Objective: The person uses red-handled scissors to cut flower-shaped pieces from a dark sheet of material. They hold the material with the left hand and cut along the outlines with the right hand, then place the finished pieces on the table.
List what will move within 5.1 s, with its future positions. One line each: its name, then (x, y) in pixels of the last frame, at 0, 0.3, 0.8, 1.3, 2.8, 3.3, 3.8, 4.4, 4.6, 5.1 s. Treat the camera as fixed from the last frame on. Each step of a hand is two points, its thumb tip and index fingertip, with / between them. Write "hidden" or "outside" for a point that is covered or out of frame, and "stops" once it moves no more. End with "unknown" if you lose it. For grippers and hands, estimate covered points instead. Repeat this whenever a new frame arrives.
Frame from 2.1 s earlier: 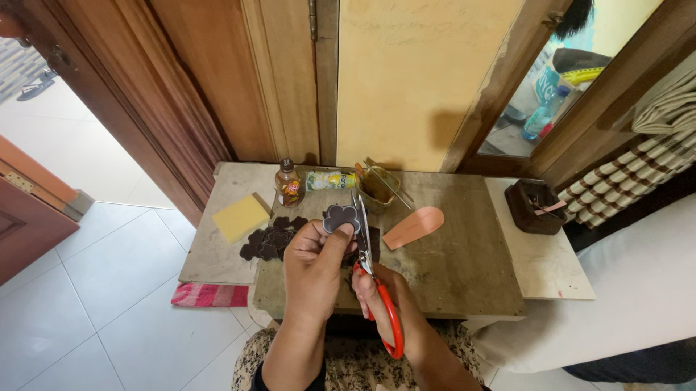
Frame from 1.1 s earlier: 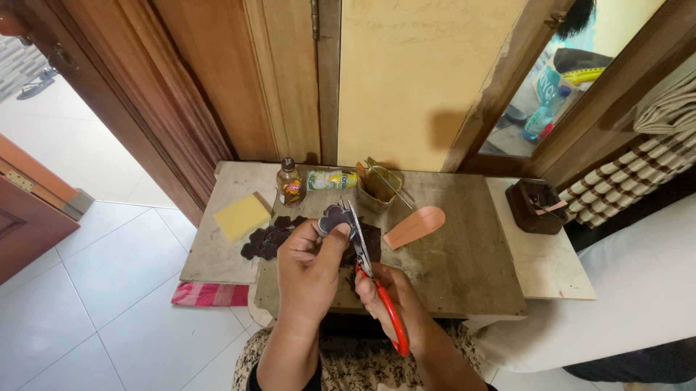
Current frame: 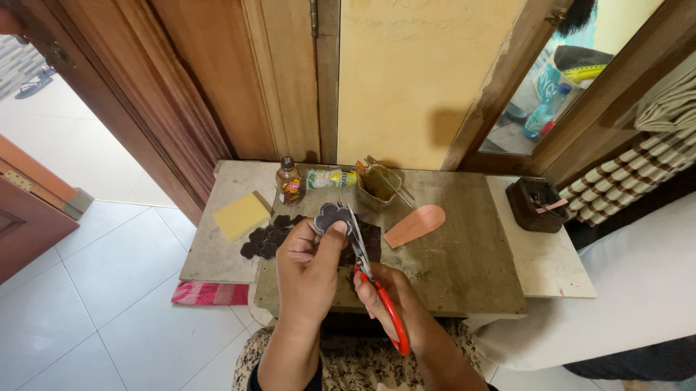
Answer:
red-handled scissors: (364, 266) (366, 266) (366, 265) (367, 269) (369, 262) (369, 260) (381, 250) (404, 241) (409, 241) (416, 238)
dark flower-shaped cutout: (333, 220) (332, 221) (335, 221) (331, 223) (346, 223) (343, 228) (348, 226) (337, 236) (296, 240) (275, 240)
left hand: (338, 227)/(344, 232) (338, 229)/(342, 238) (340, 230)/(346, 236) (337, 229)/(341, 238) (346, 227)/(335, 230) (345, 229)/(334, 231) (334, 221)/(334, 215) (339, 226)/(341, 226) (295, 224)/(293, 221) (365, 267)/(352, 257)
right hand: (359, 283)/(355, 291) (360, 284)/(361, 294) (361, 287)/(364, 297) (359, 284)/(365, 293) (360, 274)/(360, 284) (367, 274)/(364, 292) (377, 263)/(368, 285) (397, 251)/(387, 272) (404, 253)/(395, 274) (407, 246)/(400, 270)

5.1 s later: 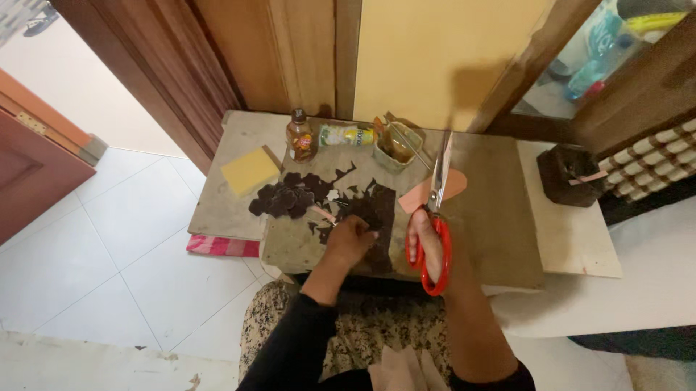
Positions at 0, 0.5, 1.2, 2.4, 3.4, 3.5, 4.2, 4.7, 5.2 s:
red-handled scissors: (433, 205) (430, 214) (410, 217) (384, 231) (382, 231) (394, 225) (421, 213) (425, 215) (414, 221)
large dark sheet with flower outlines: (375, 220) (374, 208) (367, 211) (363, 208) (361, 207) (366, 209) (363, 208) (365, 214) (365, 214)
left hand: (376, 230)/(363, 219) (370, 245)/(361, 223) (365, 235)/(359, 215) (369, 240)/(364, 238) (369, 227)/(362, 228) (355, 213)/(350, 212) (341, 190)/(344, 184) (348, 218)/(344, 210) (359, 211)/(342, 191)
right hand: (422, 213)/(413, 236) (411, 219)/(410, 236) (389, 229)/(396, 240) (364, 243)/(376, 256) (363, 246)/(376, 254) (373, 239)/(385, 250) (395, 222)/(402, 239) (400, 223)/(406, 241) (392, 231)/(401, 249)

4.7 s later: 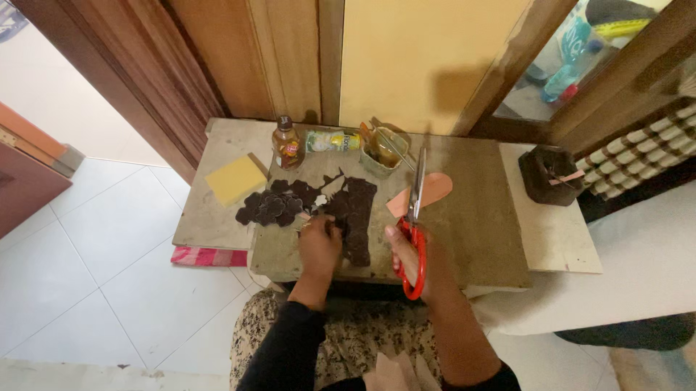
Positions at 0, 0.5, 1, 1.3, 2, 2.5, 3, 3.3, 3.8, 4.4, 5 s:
red-handled scissors: (413, 218) (403, 224) (393, 193) (428, 123) (412, 183) (379, 218) (373, 226) (381, 220) (378, 217) stops
small dark piece with one flower outline: hidden (340, 206) (338, 175) (352, 113) (345, 163) (344, 172) (335, 169) (347, 171) (348, 169) (344, 173) (341, 175)
left hand: (337, 223)/(332, 215) (348, 216)/(330, 197) (333, 173)/(327, 170) (335, 119)/(336, 113) (345, 172)/(350, 165) (346, 176)/(345, 169) (338, 175)/(336, 173) (352, 181)/(349, 179) (355, 178)/(353, 180) (355, 180)/(348, 177) (351, 183)/(346, 184)
right hand: (389, 227)/(395, 244) (382, 235)/(391, 252) (369, 208)/(378, 223) (386, 142)/(392, 155) (371, 203)/(387, 205) (352, 239)/(364, 234) (347, 246)/(361, 240) (364, 238)/(364, 241) (369, 240)/(364, 239) (366, 233)/(358, 237) (371, 236)/(363, 247)

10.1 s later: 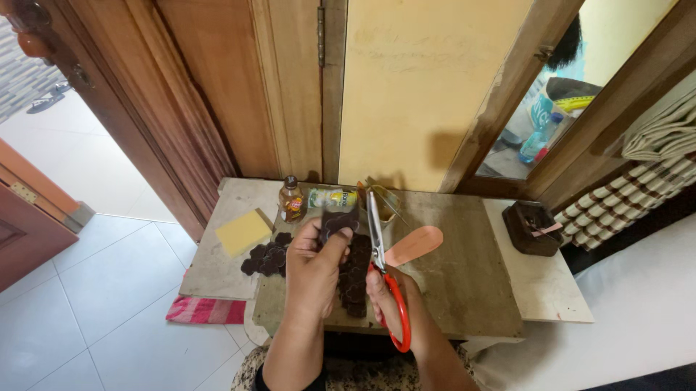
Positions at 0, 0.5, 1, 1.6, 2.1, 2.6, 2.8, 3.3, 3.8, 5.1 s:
red-handled scissors: (380, 261) (366, 272) (388, 269) (377, 276) (385, 275) (384, 277) (383, 277) (378, 278) stops
small dark piece with one flower outline: (339, 224) (333, 224) (366, 211) (351, 218) (358, 219) (359, 224) (354, 225) (348, 223) (343, 225) (347, 238)
left hand: (346, 228)/(345, 224) (340, 231)/(337, 213) (382, 255)/(369, 221) (354, 232)/(356, 237) (362, 233)/(365, 242) (363, 233)/(371, 239) (360, 235)/(368, 242) (357, 234)/(363, 241) (351, 236)/(354, 246) (351, 243)/(351, 240)
right hand: (372, 272)/(371, 293) (360, 288)/(360, 295) (380, 277)/(371, 289) (370, 290)/(364, 293) (379, 288)/(371, 296) (375, 293)/(370, 300) (377, 292)/(372, 302) (372, 297)/(368, 301) (367, 295)/(369, 301) (375, 302)/(375, 310)

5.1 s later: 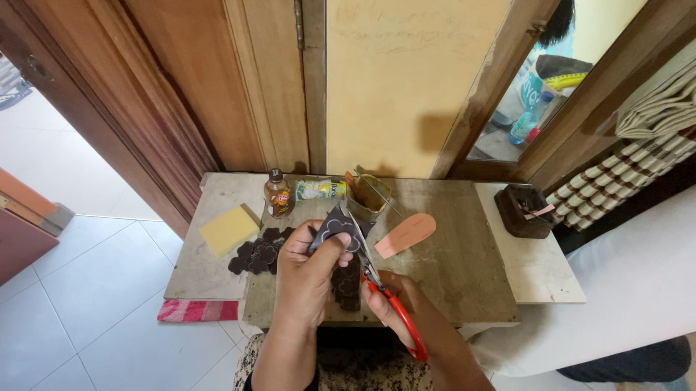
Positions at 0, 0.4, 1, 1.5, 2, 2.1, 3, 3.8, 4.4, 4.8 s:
small dark piece with one flower outline: (338, 232) (349, 231) (346, 232) (343, 234) (354, 222) (359, 224) (340, 224) (332, 225) stops
left hand: (342, 237)/(342, 234) (352, 235)/(349, 234) (348, 237)/(349, 232) (345, 233)/(345, 232) (361, 233)/(371, 226) (363, 237)/(389, 243) (345, 226)/(354, 225) (342, 230)/(346, 227) (341, 230)/(346, 232) (341, 233)/(347, 234)
right hand: (370, 298)/(370, 304) (370, 287)/(365, 295) (369, 284)/(365, 297) (364, 285)/(361, 298) (365, 277)/(356, 277) (366, 277)/(359, 270) (367, 279)/(361, 292) (359, 280)/(354, 292) (360, 285)/(359, 300) (364, 284)/(365, 303)

